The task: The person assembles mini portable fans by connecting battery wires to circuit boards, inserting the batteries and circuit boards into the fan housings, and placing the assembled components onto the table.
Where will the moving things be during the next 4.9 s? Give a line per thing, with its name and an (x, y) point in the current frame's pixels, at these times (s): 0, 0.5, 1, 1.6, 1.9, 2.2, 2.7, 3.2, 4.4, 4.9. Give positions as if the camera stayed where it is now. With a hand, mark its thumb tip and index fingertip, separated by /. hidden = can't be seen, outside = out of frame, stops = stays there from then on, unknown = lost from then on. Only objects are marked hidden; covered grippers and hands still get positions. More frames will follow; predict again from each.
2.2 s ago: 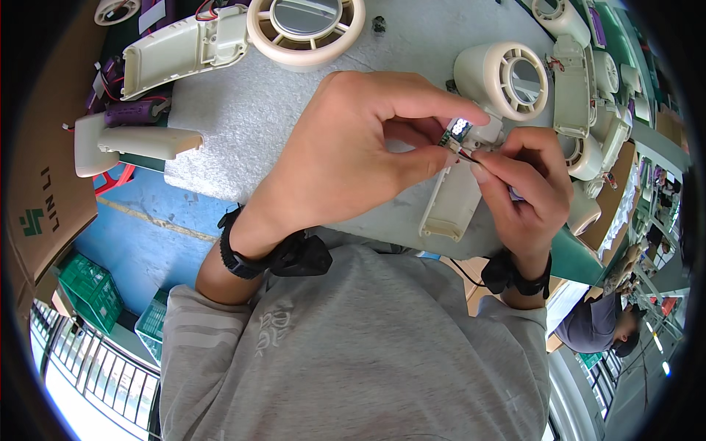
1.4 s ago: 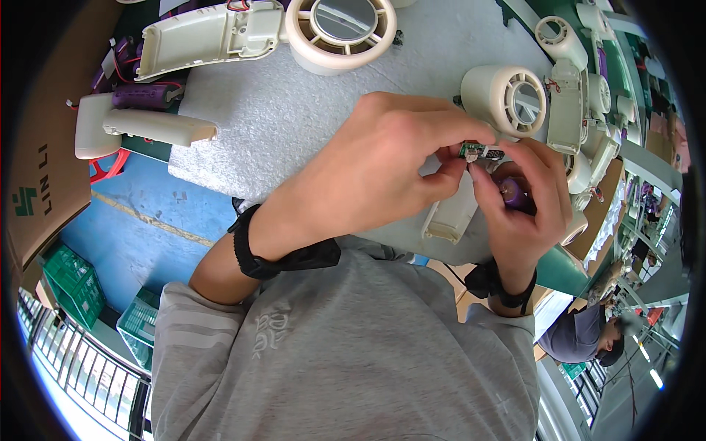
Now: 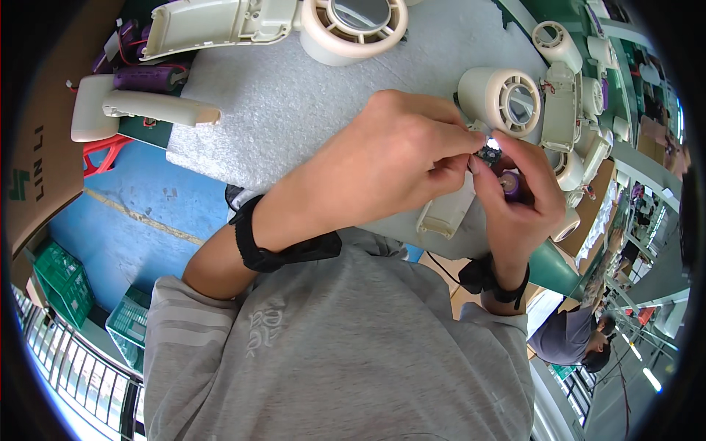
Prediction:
small green circuit board: (487, 152) (482, 162) (476, 160) (472, 156) (475, 167) (477, 167) (474, 169) (472, 170) (468, 167) (472, 164)
purple two-cell battery pack: (511, 184) (516, 195) (511, 200) (506, 197) (507, 191) (513, 214) (495, 195) stops
left hand: (449, 158)/(478, 144) (458, 171)/(491, 139) (459, 178)/(494, 141) (458, 160)/(487, 140) (441, 163)/(483, 155) (444, 174)/(483, 160) (449, 175)/(478, 159) (443, 170)/(476, 157) (444, 171)/(473, 158) (449, 165)/(478, 150)
right hand: (473, 163)/(495, 132) (486, 173)/(501, 153) (486, 172)/(496, 148) (478, 172)/(489, 151) (471, 183)/(492, 164) (479, 203)/(501, 184) (491, 206)/(506, 195) (487, 215)/(497, 207) (495, 214)/(507, 208) (615, 187)/(618, 179)

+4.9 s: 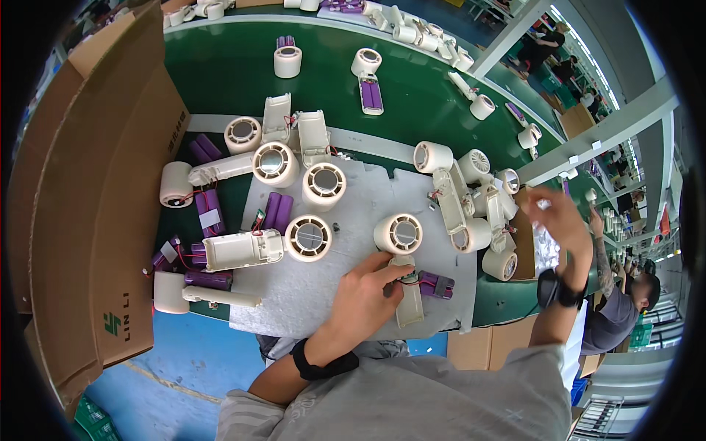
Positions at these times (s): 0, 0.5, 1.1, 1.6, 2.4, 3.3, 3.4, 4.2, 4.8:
small green circuit board: (408, 277) (406, 281) (410, 282) (408, 281) hidden (395, 270) stops
purple two-cell battery pack: (436, 286) (436, 286) (436, 286) (436, 286) (436, 286) (425, 316) (425, 315) (403, 314) (399, 305)
cream fan housing with open handle: (478, 101) (479, 109) (394, 178) (383, 64) (378, 17) hidden hidden hidden hidden
left hand: (395, 285)/(407, 267) (394, 286)/(408, 269) (395, 289)/(412, 275) (395, 291)/(409, 272) (400, 292)/(410, 272) (384, 282)/(396, 261) (384, 283)/(396, 262) (381, 285)/(388, 264) (386, 285)/(394, 266)
right hand: (529, 205)/(532, 195) (479, 116)/(484, 100) (404, 191)/(408, 162) (383, 61)/(391, 57) (374, 13)/(376, 4) (433, 329)/(400, 282) (434, 331)/(400, 283) (410, 335)/(401, 289) (404, 329)/(403, 301)

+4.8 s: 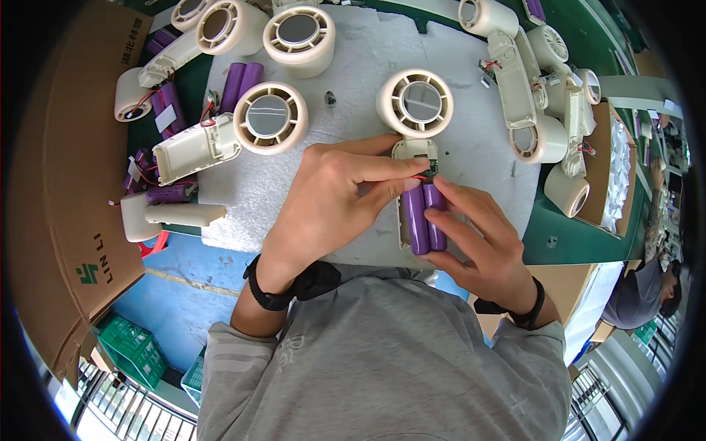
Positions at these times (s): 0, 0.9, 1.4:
left hand: (409, 187)/(423, 160) (397, 213)/(406, 162) (413, 218)/(428, 167)
right hand: (427, 252)/(431, 214) (407, 249)/(418, 199) (414, 251)/(422, 190)

